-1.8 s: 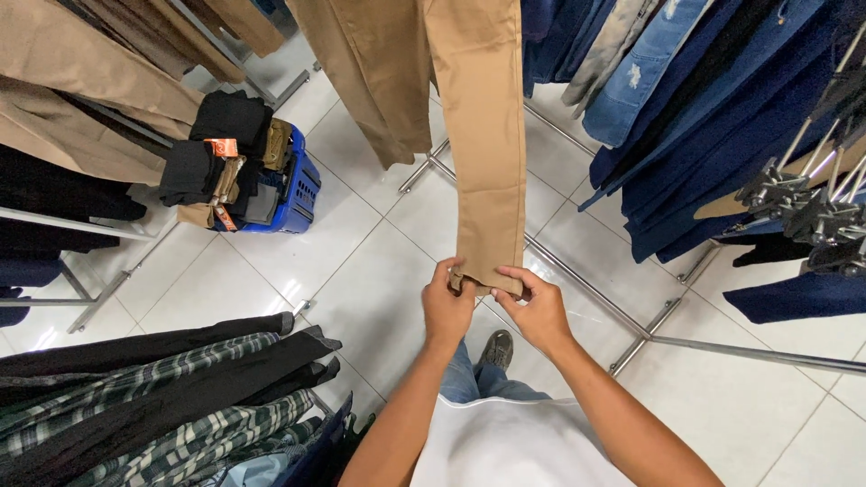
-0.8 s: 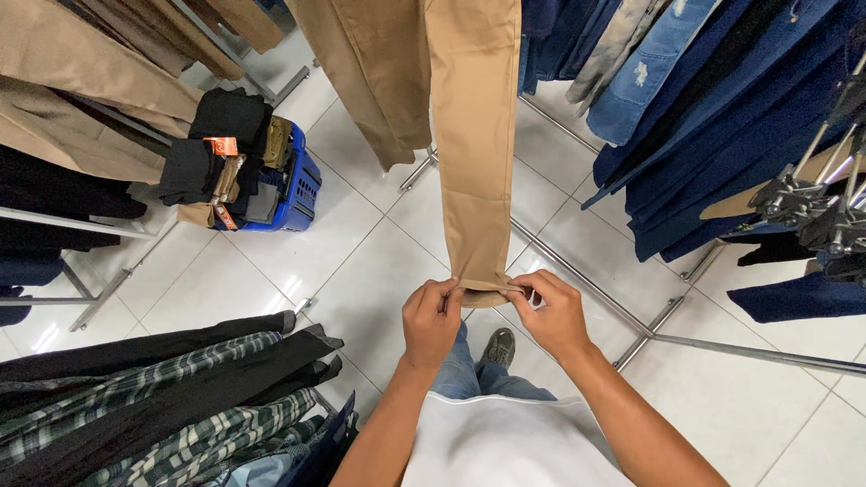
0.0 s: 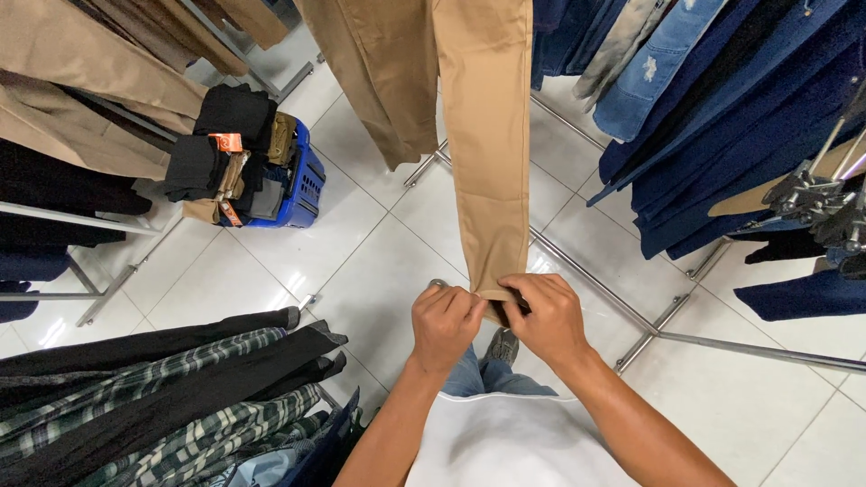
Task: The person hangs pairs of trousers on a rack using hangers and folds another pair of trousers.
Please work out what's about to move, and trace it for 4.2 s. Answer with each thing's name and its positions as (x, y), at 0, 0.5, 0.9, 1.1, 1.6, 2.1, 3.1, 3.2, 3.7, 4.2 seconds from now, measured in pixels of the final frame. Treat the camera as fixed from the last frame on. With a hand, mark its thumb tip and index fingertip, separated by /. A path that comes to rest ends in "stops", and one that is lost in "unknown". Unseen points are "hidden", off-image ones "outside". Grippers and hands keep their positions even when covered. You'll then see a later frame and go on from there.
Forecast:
left hand: (482, 291)/(474, 305) (475, 289)/(480, 291) (501, 280)/(497, 280) (503, 271)/(500, 271) (480, 260)/(484, 258) (514, 288)/(507, 278) (481, 280)/(470, 295) (471, 274)/(467, 281) (481, 281)/(470, 279) (486, 278)/(470, 280)
right hand: (510, 293)/(502, 284) (530, 290)/(515, 285) (519, 286)/(511, 281) (524, 289)/(519, 277) (537, 277)/(541, 264) (527, 280)/(524, 269) (541, 281)/(527, 274) (544, 283)/(531, 276) (536, 291)/(529, 284) (516, 288)/(524, 285)

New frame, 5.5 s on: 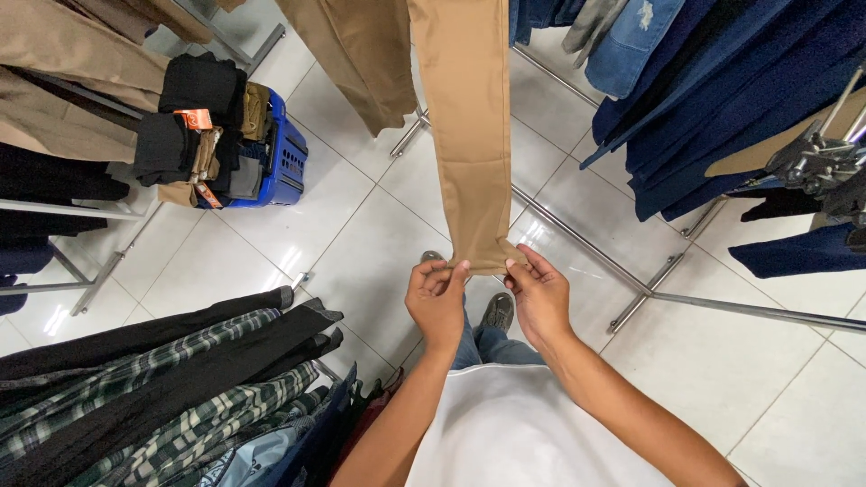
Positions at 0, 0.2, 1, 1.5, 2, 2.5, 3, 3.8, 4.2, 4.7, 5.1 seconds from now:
tan chino trousers: (468, 95) (479, 96) (471, 97) (474, 57) outside outside stops
folded black trousers with orange tag: (164, 147) (164, 147) (164, 147) (164, 147) (164, 147) (164, 147) (164, 147) (164, 147) (155, 142) (171, 138) (151, 112)
left hand: (469, 262)/(449, 267) (421, 255)/(429, 264) (464, 252)/(470, 255) (449, 278)/(440, 273) (369, 363)/(364, 362) (332, 278)/(334, 270) (345, 276)/(342, 265) (210, 184)/(226, 197) (140, 147)/(137, 149) (160, 137)/(156, 143) (135, 114)/(144, 112)
right hand: (507, 263)/(517, 246) (507, 266)/(516, 244) (510, 247)/(500, 266) (507, 231)/(504, 247) (496, 164)/(493, 159) (469, 238)/(478, 229) (450, 234)/(460, 233) (209, 120)/(212, 125) (163, 150)/(165, 144) (177, 153)/(167, 143) (160, 164)/(136, 103)

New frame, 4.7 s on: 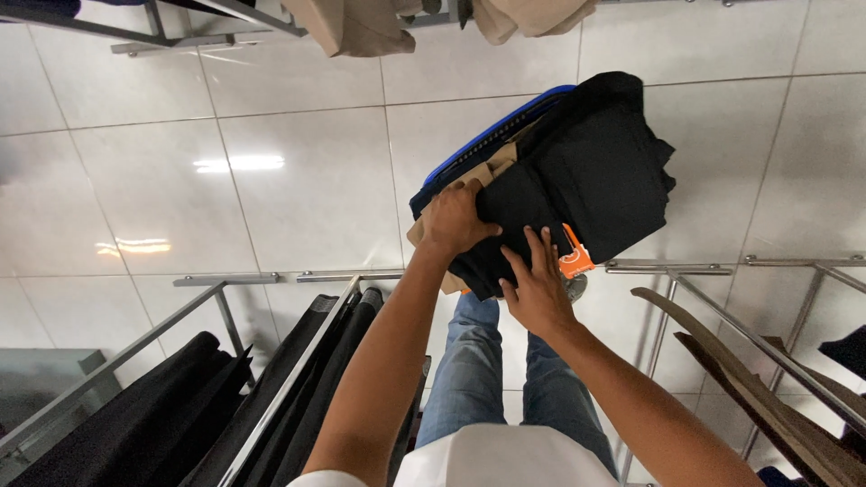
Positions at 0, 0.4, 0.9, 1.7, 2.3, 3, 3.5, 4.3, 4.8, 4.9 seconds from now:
folded black trousers with orange tag: (507, 227) (564, 304) (621, 195) (600, 183) (599, 189) (591, 210) stops
tan trousers with dotted waistband lining: (467, 183) (467, 183) (467, 183) (496, 230) (495, 259) (576, 475) outside outside outside outside
left hand: (503, 231)/(478, 193) (557, 327)/(555, 289) (630, 176)/(598, 145) (479, 220)/(452, 191) (477, 268)/(482, 242) outside/(517, 457) outside outside outside outside
right hand: (504, 282)/(504, 247) (503, 363)/(577, 324) (573, 251)/(618, 198) (575, 219)/(594, 182) (568, 232)/(590, 188) (676, 404)/(625, 356) outside outside outside outside

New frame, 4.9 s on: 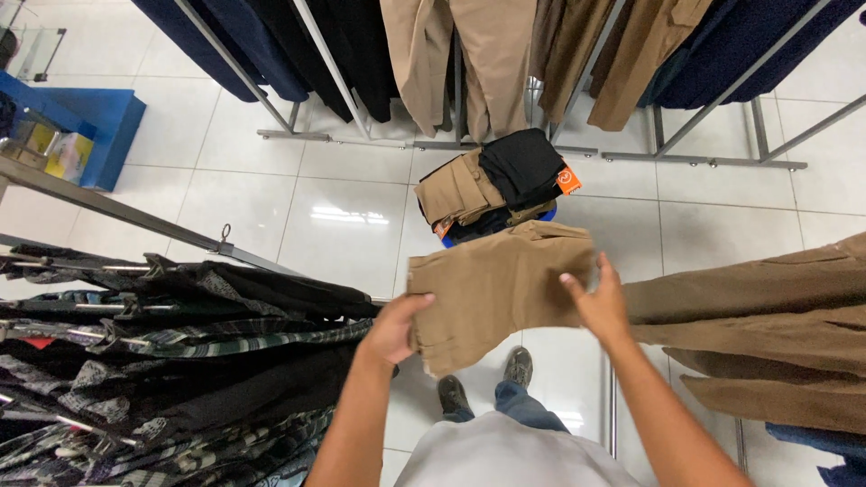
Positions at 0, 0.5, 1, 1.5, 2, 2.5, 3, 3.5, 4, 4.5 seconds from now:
tan trousers with dotted waistband lining: (498, 291) (485, 302) (514, 304) (515, 282) (514, 300) (511, 309) (467, 314) (458, 318) (434, 341) (423, 343)
left hand: (433, 299)/(442, 288) (498, 309)/(510, 314) (413, 282)/(431, 279) (367, 258)/(367, 241) (516, 405)/(514, 302) (464, 315)/(483, 286) (440, 286)/(455, 273) (427, 311)/(420, 322) (427, 324)/(420, 329) (390, 316)/(388, 316)
right hand: (568, 277)/(603, 257) (460, 372)/(496, 280) (615, 318)/(599, 300) (665, 301)/(648, 278) (536, 292)/(527, 295) (549, 294)/(540, 294) (524, 331)/(528, 307) (530, 300)/(540, 299) (482, 316)/(488, 298) (486, 331)/(501, 329)

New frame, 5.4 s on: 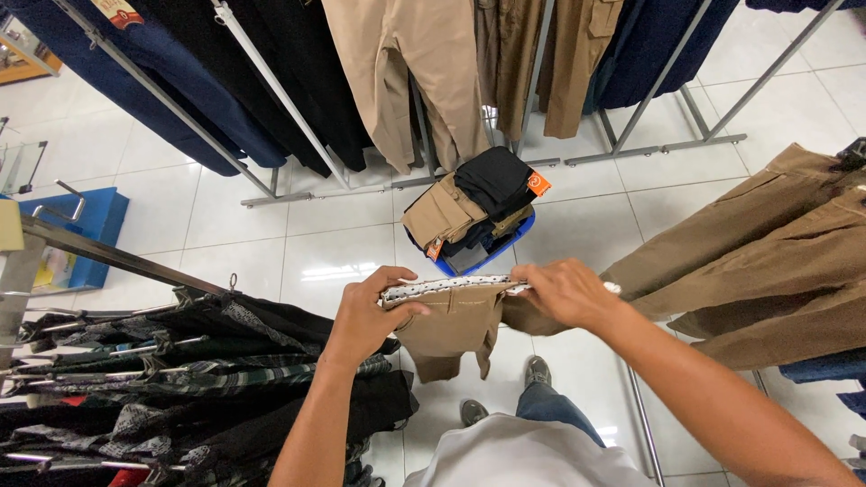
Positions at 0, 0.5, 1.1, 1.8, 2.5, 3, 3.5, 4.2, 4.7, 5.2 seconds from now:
tan trousers with dotted waistband lining: (460, 318) (516, 300) (523, 245) (476, 212) stops
left hand: (429, 309)/(416, 276) (470, 297)/(467, 285) (472, 247)/(474, 242) (420, 205)/(410, 202) (473, 288)/(471, 292) (408, 294)/(403, 294) (561, 339)/(563, 339) unknown
right hand: (521, 283)/(521, 276) (548, 260)/(540, 258) (517, 209)/(527, 205) (454, 177)/(458, 177) (502, 228)/(500, 218) (581, 417)/(579, 421) outside outside outside outside

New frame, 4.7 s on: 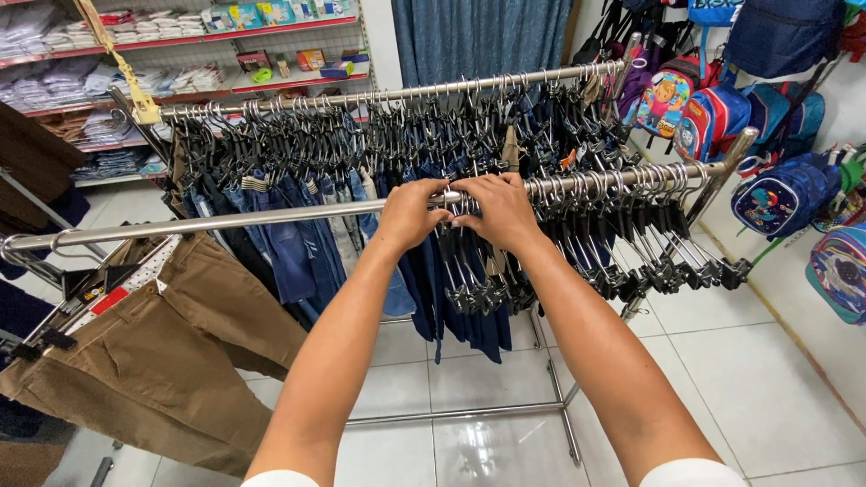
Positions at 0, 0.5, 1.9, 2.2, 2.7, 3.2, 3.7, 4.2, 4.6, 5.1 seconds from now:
tan trousers with dotted waistband lining: (27, 464) (27, 464) (27, 464) (27, 464) (27, 464) (27, 464) outside outside outside outside
metal hanger with black clips: (455, 250) (422, 258) outside outside outside outside outside outside outside outside
left hand: (448, 214)/(447, 180) (426, 216)/(426, 181) outside outside outside outside outside outside outside outside
right hand: (455, 222)/(455, 186) (452, 221)/(450, 185) outside outside outside outside outside outside outside outside

